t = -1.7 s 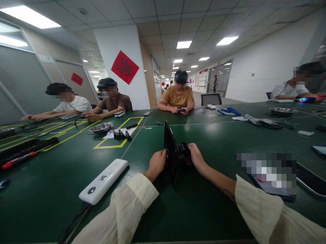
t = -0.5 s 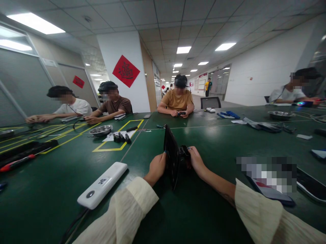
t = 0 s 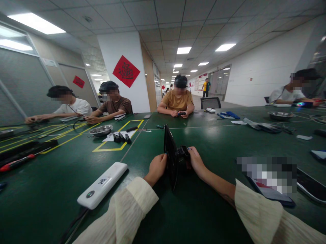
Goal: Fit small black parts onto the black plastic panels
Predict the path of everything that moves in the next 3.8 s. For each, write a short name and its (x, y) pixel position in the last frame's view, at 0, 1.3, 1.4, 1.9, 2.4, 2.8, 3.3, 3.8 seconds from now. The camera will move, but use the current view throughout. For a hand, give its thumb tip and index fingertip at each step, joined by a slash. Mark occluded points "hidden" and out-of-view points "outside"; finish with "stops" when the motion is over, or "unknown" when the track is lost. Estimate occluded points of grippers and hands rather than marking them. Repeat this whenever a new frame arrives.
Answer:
black plastic panel: (171, 157) (167, 157) (165, 158) (157, 164) (161, 164) (161, 166) (163, 161) (161, 157)
small black latch part: (184, 157) (180, 149) (178, 149) (171, 146) (171, 146) (168, 147) (164, 148) (164, 148)
right hand: (188, 149)/(187, 151) (181, 147)/(185, 145) (178, 147)/(183, 144) (166, 148)/(173, 143) (166, 148)/(172, 143) (162, 157)/(165, 144) (148, 184)/(145, 169) (143, 175)/(142, 168)

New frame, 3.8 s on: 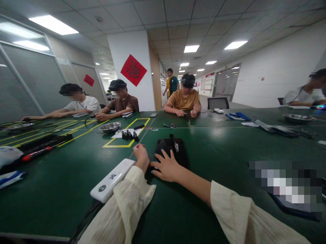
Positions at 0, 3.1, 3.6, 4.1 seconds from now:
black plastic panel: (171, 156) hidden (241, 145) (241, 145)
small black latch part: (174, 144) hidden (185, 134) (161, 159)
left hand: (142, 146)/(141, 145) (154, 147)/(155, 146) (149, 145)/(148, 144) (153, 143)/(148, 143)

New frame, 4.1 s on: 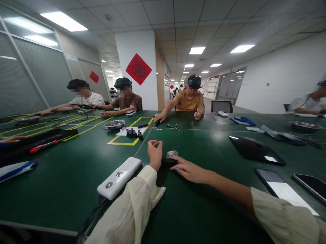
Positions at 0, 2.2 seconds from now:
right hand: (177, 171)/(170, 173) (236, 142)/(244, 135)

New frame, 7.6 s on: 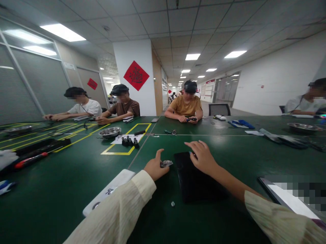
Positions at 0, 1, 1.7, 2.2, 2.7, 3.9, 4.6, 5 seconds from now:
black plastic panel: (199, 178) (199, 178) (199, 178) (199, 178) (199, 178) (199, 177) (185, 168) (189, 168)
small black latch part: (166, 164) (204, 153) (198, 159) (202, 162) (202, 162) (198, 155) (198, 163) (200, 166)
left hand: (168, 168)/(164, 150) (175, 172)/(168, 178) (176, 156)/(170, 162) (170, 136)/(167, 141) (171, 130)/(175, 135) (177, 205)/(165, 212) (169, 152)/(172, 162) unknown
right hand: (191, 154)/(184, 144) (203, 153)/(200, 142) (190, 167)/(192, 143) (141, 183)/(135, 179) outside (197, 155)/(197, 149) (198, 159)/(196, 158) (199, 162)/(195, 162)

